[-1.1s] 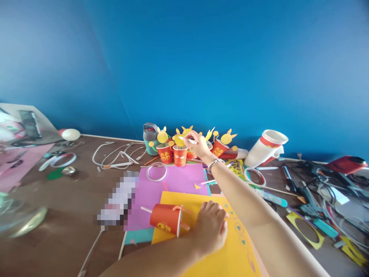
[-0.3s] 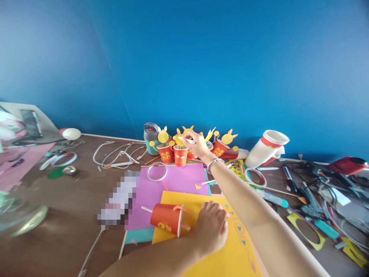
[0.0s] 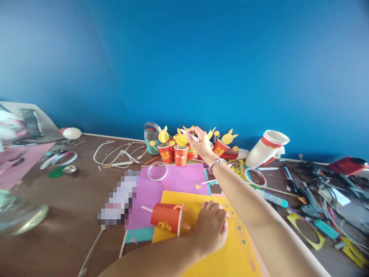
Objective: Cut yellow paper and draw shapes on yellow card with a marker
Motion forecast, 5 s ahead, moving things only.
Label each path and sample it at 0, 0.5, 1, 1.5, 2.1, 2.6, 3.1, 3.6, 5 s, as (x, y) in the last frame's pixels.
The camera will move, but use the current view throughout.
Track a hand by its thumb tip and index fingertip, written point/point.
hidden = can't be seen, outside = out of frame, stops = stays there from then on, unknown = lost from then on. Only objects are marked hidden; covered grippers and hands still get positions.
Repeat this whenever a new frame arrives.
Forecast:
white marker pen: (191, 135) (220, 155) (199, 142) (196, 142) (198, 140) (238, 166) (241, 175) (243, 182) (236, 183)
left hand: (224, 223)/(229, 219) (223, 223)/(228, 220) (224, 224)/(228, 220) (225, 224)/(228, 220) (225, 224)/(228, 220) (224, 224)/(229, 220) (222, 221)/(229, 217) (223, 194)/(226, 186) (226, 186)/(228, 185)
right hand: (186, 134)/(188, 136) (218, 153)/(215, 154) (194, 139)/(196, 144) (190, 139)/(194, 144) (193, 137)/(196, 141) (235, 164)/(231, 163) unknown

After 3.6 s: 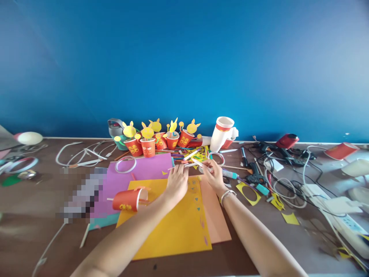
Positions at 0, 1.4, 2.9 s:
white marker pen: (199, 164) (194, 166) (186, 175)
left hand: (184, 177)/(188, 170) (186, 170)/(189, 169) (193, 191)/(190, 191)
right hand: (204, 166)/(203, 165) (199, 166)/(197, 168) (226, 180)/(225, 182)

